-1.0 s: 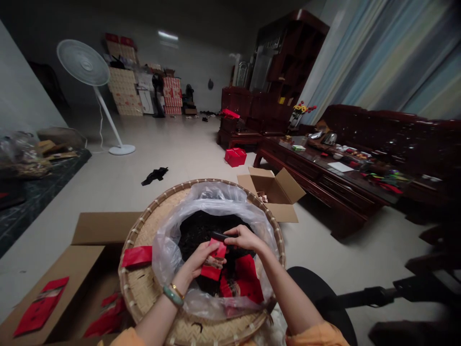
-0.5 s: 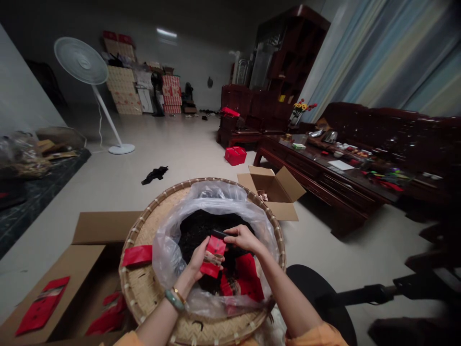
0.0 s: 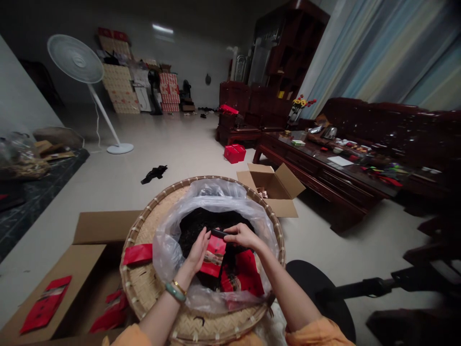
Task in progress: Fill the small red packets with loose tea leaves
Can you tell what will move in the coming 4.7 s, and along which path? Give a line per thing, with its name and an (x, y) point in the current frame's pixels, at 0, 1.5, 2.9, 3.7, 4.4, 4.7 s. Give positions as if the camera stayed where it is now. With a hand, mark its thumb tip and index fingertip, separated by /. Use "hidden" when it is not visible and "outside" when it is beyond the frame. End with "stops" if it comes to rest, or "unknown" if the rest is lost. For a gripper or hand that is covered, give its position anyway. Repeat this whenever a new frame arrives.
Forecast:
black corded heat sealer: (229, 237) (230, 237) (230, 237) (231, 236) (251, 234) (251, 234)
left hand: (210, 229)/(222, 232) (216, 231)/(220, 231) (216, 231)/(220, 232) (219, 237)/(222, 235) (216, 232)/(216, 238) (217, 234)/(219, 237)

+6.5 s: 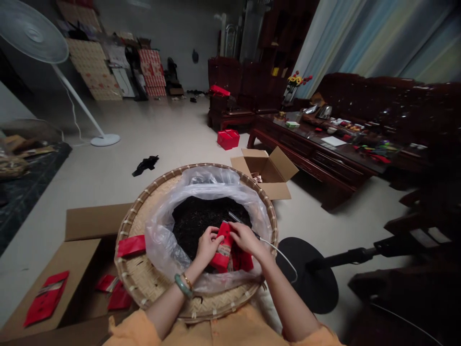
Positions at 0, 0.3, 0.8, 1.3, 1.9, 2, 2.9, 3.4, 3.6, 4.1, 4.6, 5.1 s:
red tea packet: (223, 247) (224, 250) (225, 242) (216, 244) (206, 239) (208, 239) (210, 244) (202, 241) (203, 242) (200, 239) (188, 233) (189, 232)
left hand: (223, 236)/(219, 232) (225, 239)/(222, 235) (222, 231)/(225, 231) (214, 232)/(217, 231) (210, 227)/(214, 239) (213, 230)/(217, 238) (212, 233)/(215, 243) (204, 229)/(212, 239) (206, 231)/(211, 243) (200, 229)/(209, 234) (181, 221)/(195, 223) (183, 222)/(194, 223)
right hand: (231, 233)/(225, 224) (232, 235)/(228, 225) (232, 227)/(228, 217) (219, 226)/(221, 227) (210, 241)/(210, 246) (210, 239)/(210, 247) (215, 241)/(208, 250) (205, 239)/(204, 244) (204, 242)/(205, 251) (209, 217)/(206, 225) (206, 234)/(201, 210) (208, 229)/(203, 216)

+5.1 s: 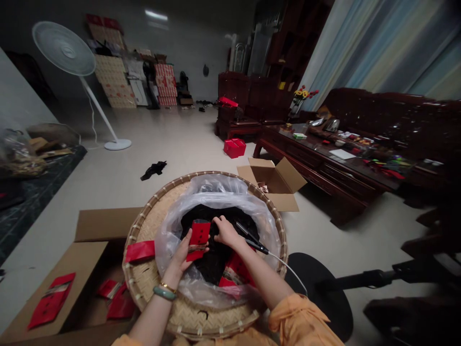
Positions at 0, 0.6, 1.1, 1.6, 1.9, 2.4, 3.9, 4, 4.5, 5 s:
red tea packet: (198, 240) (204, 240) (204, 240) (204, 241) (203, 241) (207, 238) (211, 247) stops
handful of dark tea leaves: (215, 231) (217, 219) (214, 224) (212, 223) (211, 224) hidden hidden hidden hidden hidden
left hand: (193, 229)/(203, 231) (203, 231)/(208, 230) (205, 232)/(209, 231) (203, 235)/(209, 230) (198, 229)/(205, 228) (200, 223)/(213, 230) (205, 225)/(220, 235) (207, 225)/(220, 235) (203, 225)/(217, 238) (203, 226)/(215, 237)
right hand: (217, 238)/(212, 225) (220, 226)/(211, 217) (216, 229)/(208, 222) (212, 233)/(204, 217) (211, 233)/(204, 221) (215, 226)/(212, 219) (218, 227)/(213, 226) (218, 225)/(213, 223) (219, 231)/(215, 231) (216, 234)/(217, 239)

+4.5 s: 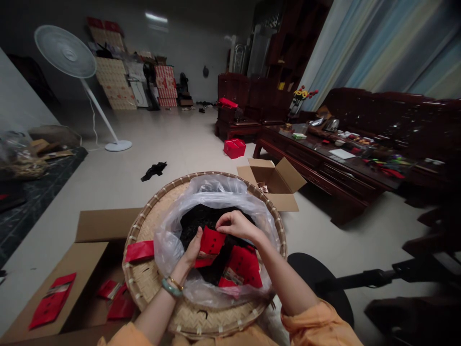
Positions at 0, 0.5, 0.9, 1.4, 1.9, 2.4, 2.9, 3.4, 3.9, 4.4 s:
red tea packet: (209, 247) (209, 249) (210, 242) (214, 235) (214, 234) (216, 233) (217, 231) (216, 242) (213, 244) (210, 240)
black corded heat sealer: (259, 245) (259, 245) (259, 245) (259, 245) (259, 245) (259, 245) (259, 245) (259, 245) (259, 245) (245, 233)
left hand: (202, 225)/(216, 237) (203, 226)/(215, 237) (203, 224)/(219, 235) (219, 237)/(219, 237) (219, 236)/(219, 235) (217, 232)/(220, 229) (216, 238)/(216, 226) (213, 227)/(215, 228) (221, 237)/(222, 231) (215, 232)/(217, 227)
right hand: (218, 230)/(214, 231) (215, 233)/(216, 239) (216, 229)/(221, 232) (218, 221)/(222, 230) (219, 222)/(215, 220) (219, 221)/(219, 220) (220, 235)/(218, 234) (218, 224)/(220, 227) (218, 221)/(218, 227) (240, 238)/(241, 225)

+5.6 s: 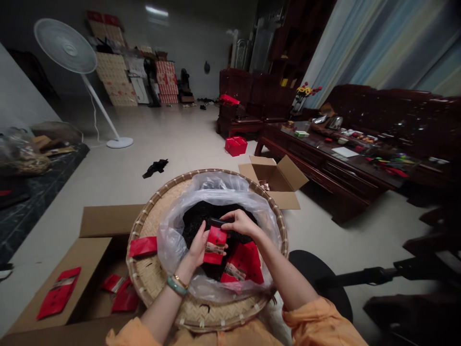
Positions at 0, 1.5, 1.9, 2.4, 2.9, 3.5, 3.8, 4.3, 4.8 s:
red tea packet: (215, 245) (215, 247) (215, 247) (215, 247) (215, 247) (213, 248) (215, 246) (219, 249) (177, 205)
black corded heat sealer: (227, 225) (229, 227) (229, 227) (230, 227) (229, 227) (236, 225) (250, 227) (267, 237) (267, 237)
left hand: (207, 221)/(224, 228) (214, 220)/(221, 220) (214, 220)/(222, 222) (214, 221)/(222, 222) (212, 219)/(224, 226) (218, 223)/(223, 228) (218, 225)/(218, 228) (219, 225)/(220, 231) (226, 232)/(229, 231)
right hand: (222, 228)/(219, 222) (222, 230)/(216, 220) (222, 230)/(216, 221) (222, 230)/(216, 221) (222, 230)/(217, 222) (229, 224)/(226, 219) (245, 231)/(243, 219) (222, 228)/(224, 232) (213, 196)/(206, 189)

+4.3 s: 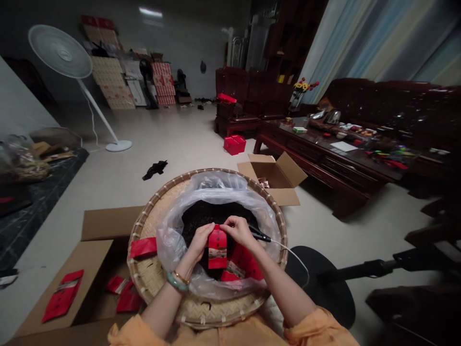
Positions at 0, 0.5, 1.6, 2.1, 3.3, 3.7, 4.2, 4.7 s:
red tea packet: (218, 247) (173, 205) hidden hidden hidden hidden hidden hidden
red tea packet: (239, 263) (239, 263) (239, 263) (225, 230) (217, 227) (219, 228) stops
left hand: (217, 223)/(219, 230) (224, 231)/(227, 229) (233, 246)/(233, 245) (218, 227)/(212, 218) (206, 222)/(203, 214) (206, 221)/(204, 214) (206, 223)/(204, 218) (211, 226)/(209, 228)
right hand: (220, 226)/(223, 230) (208, 195)/(202, 189) (241, 220)/(237, 221) (236, 223)/(231, 211) (227, 229)/(228, 225) (223, 232)/(224, 227) stops

